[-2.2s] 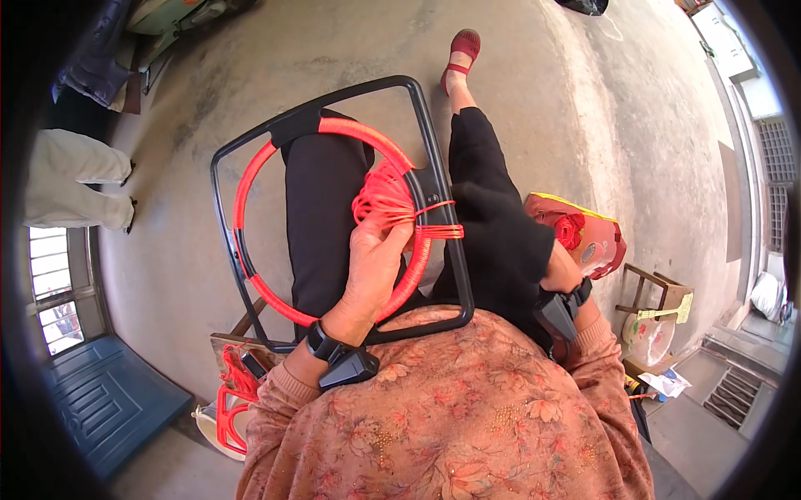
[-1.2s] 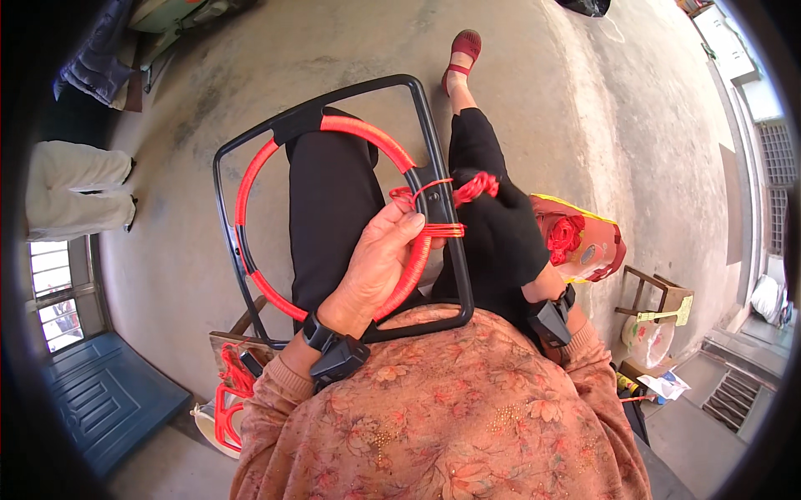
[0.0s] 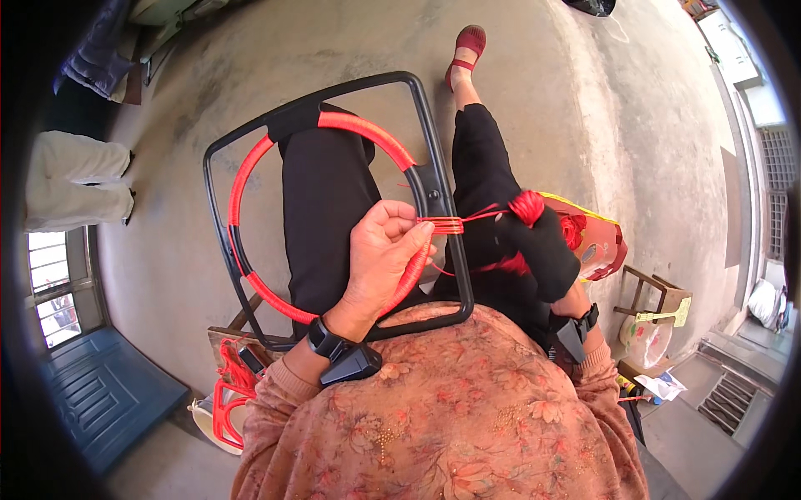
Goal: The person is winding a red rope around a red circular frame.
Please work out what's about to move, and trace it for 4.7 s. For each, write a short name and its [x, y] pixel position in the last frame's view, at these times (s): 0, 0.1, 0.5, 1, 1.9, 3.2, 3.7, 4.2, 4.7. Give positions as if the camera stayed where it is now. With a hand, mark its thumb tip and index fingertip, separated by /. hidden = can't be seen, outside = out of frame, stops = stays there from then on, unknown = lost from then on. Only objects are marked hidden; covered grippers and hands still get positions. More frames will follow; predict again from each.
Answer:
black metal frame with red-wrapped ring: [329, 215] [329, 214] [325, 215] [312, 229] [301, 233] [297, 234] [298, 235] [308, 235] [306, 236]
bundle of red rope: [523, 219] [510, 222] [477, 213] [460, 217] [446, 213] [441, 244] [506, 228] [391, 219] [441, 218]
left hand: [427, 225]/[417, 218] [428, 227]/[415, 217] [425, 231]/[410, 219] [412, 244]/[397, 230] [396, 238]/[382, 232] [379, 224]/[384, 234] [369, 220]/[383, 227] [368, 226]/[370, 212] [378, 233]/[366, 214]
right hand: [503, 257]/[502, 236] [485, 242]/[488, 217] [455, 235]/[459, 214] [440, 242]/[444, 222] [426, 239]/[430, 220] [435, 250]/[425, 217] [491, 235]/[485, 215] [457, 187]/[458, 155] [469, 223]/[463, 195]

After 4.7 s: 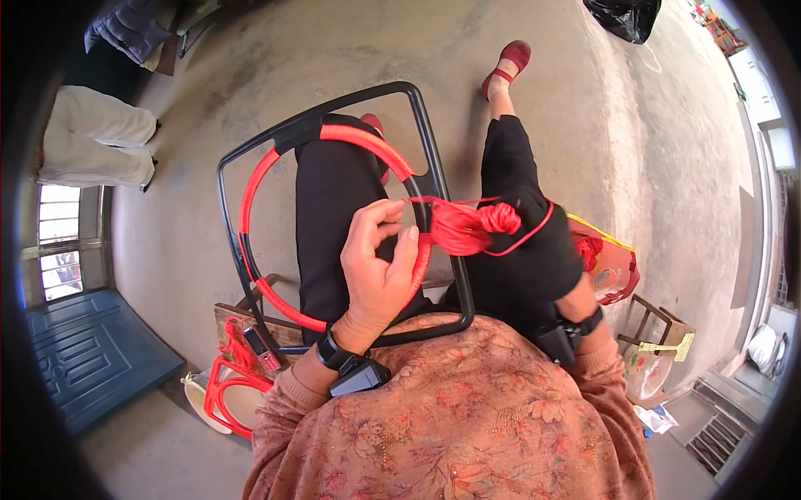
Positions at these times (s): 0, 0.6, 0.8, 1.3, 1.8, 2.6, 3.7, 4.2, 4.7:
bundle of red rope: [469, 224] [522, 235] [492, 251] [513, 238] [577, 243] [408, 189] [499, 253] [567, 251] [571, 246]
left hand: [407, 231]/[397, 210] [431, 227]/[428, 222] [426, 222]/[426, 220] [420, 224]/[422, 232] [421, 229]/[421, 237] [409, 221]/[417, 205] [428, 230]/[423, 228] [420, 222]/[422, 234] [418, 223]/[424, 225]
right hand: [495, 233]/[494, 204] [516, 213]/[505, 208] [481, 230]/[472, 229] [526, 195]/[520, 207] [601, 212]/[582, 209] [480, 214]/[476, 193] [482, 231]/[473, 210] [587, 208]/[573, 194] [585, 246]/[580, 224]

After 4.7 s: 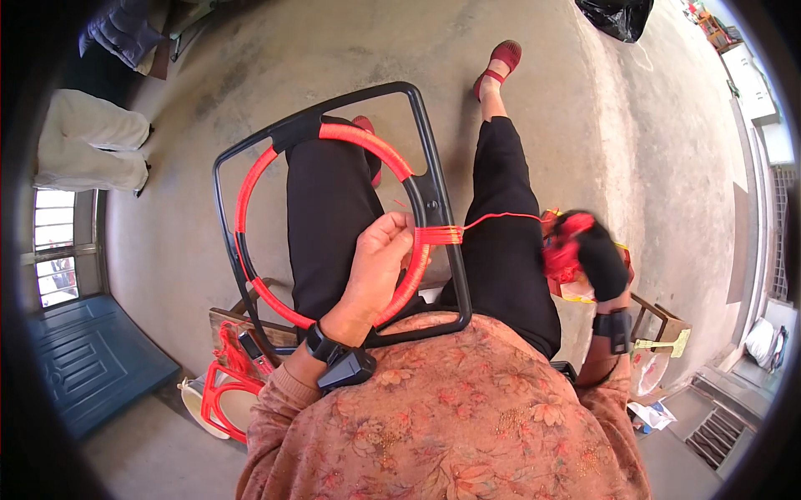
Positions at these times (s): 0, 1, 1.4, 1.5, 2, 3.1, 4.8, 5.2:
bundle of red rope: [566, 245] [528, 223] [578, 202] [604, 208] [565, 234] [507, 156] [515, 230] [561, 230]
right hand: [579, 245]/[574, 223] [554, 220]/[548, 204] [601, 217]/[592, 207] [618, 218]/[611, 210] [577, 199]/[565, 189] [501, 177]/[507, 155] [496, 212]/[485, 211] [582, 207]/[564, 186]

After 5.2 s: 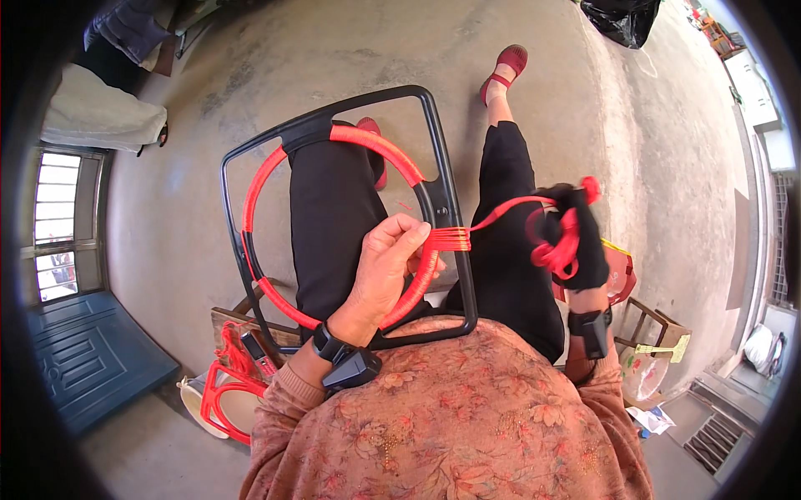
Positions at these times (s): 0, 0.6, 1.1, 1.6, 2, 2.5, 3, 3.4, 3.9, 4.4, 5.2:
bundle of red rope: [566, 237] [578, 237] [401, 202] [592, 218] [538, 226] [517, 239] [504, 228] [487, 237] [517, 237] [501, 228] [473, 253]
left hand: [421, 224]/[423, 235] [424, 225]/[430, 226] [419, 234]/[409, 214] [428, 220]/[425, 216] [421, 218]/[426, 217] [426, 223]/[427, 230] [426, 225]/[426, 234] [426, 233]/[426, 245] [417, 214]/[421, 225] [449, 229]/[448, 241] [420, 245]/[423, 258]
right hand: [586, 215]/[569, 193] [593, 241]/[582, 219] [464, 206]/[466, 169] [598, 209]/[594, 206] [538, 218]/[535, 219] [536, 191]/[522, 199] [468, 251]/[473, 224] [463, 259]/[468, 241] [511, 208]/[497, 210] [480, 237]/[476, 223] [462, 271]/[463, 253]

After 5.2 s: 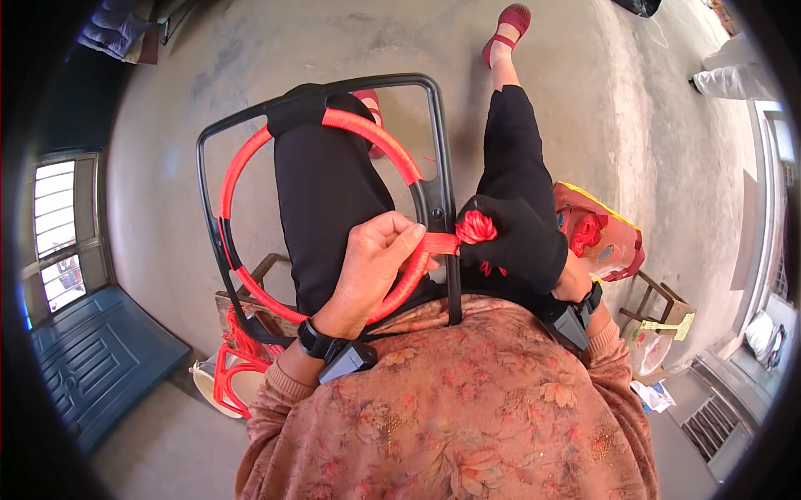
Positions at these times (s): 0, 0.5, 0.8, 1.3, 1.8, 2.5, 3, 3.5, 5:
bundle of red rope: [476, 231] [588, 215] [556, 155] [386, 178] [639, 210] [539, 246] [669, 248] [449, 246] [510, 217]
left hand: [417, 224]/[421, 238] [413, 208]/[421, 221] [384, 190]/[424, 186] [416, 202]/[428, 186] [423, 216]/[427, 231] [423, 214]/[421, 207] [421, 209]/[425, 219] [421, 213]/[432, 205] [412, 200]/[419, 208]
right hand: [464, 251]/[464, 231] [605, 173]/[588, 166] [549, 172]/[550, 146] [458, 213]/[453, 191] [648, 208]/[640, 197] [514, 268]/[507, 252] [677, 219]/[668, 205] [452, 238]/[447, 206] [519, 174]/[508, 180]

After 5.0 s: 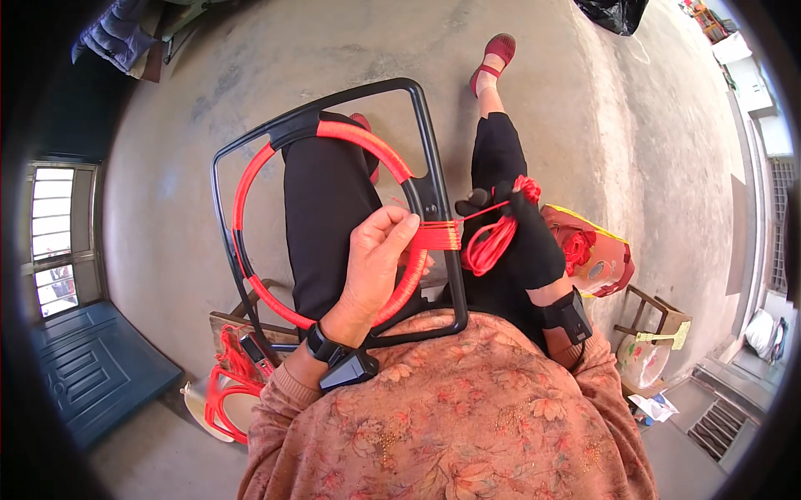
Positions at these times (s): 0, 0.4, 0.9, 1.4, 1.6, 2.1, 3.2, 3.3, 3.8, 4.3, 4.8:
bundle of red rope: [501, 231] [516, 228] [624, 228] [397, 183] [385, 198] [661, 229] [479, 281] [469, 271] [411, 229] [459, 206] [569, 207]
left hand: [411, 215]/[417, 223] [417, 223]/[419, 232] [405, 212]/[418, 220] [399, 215]/[405, 199] [407, 217]/[414, 200] [413, 218]/[416, 201] [410, 214]/[421, 218] [412, 216]/[423, 217] [400, 215]/[403, 204] [400, 216]/[393, 199] [416, 211]/[426, 217]
right hand: [508, 191]/[498, 197] [533, 188]/[518, 192] [639, 216]/[635, 208] [477, 196]/[471, 175] [449, 230]/[437, 212] [669, 222]/[664, 208] [483, 289]/[466, 258] [472, 279]/[457, 245] [449, 211]/[457, 158] [479, 225]/[481, 207] [585, 196]/[573, 193]

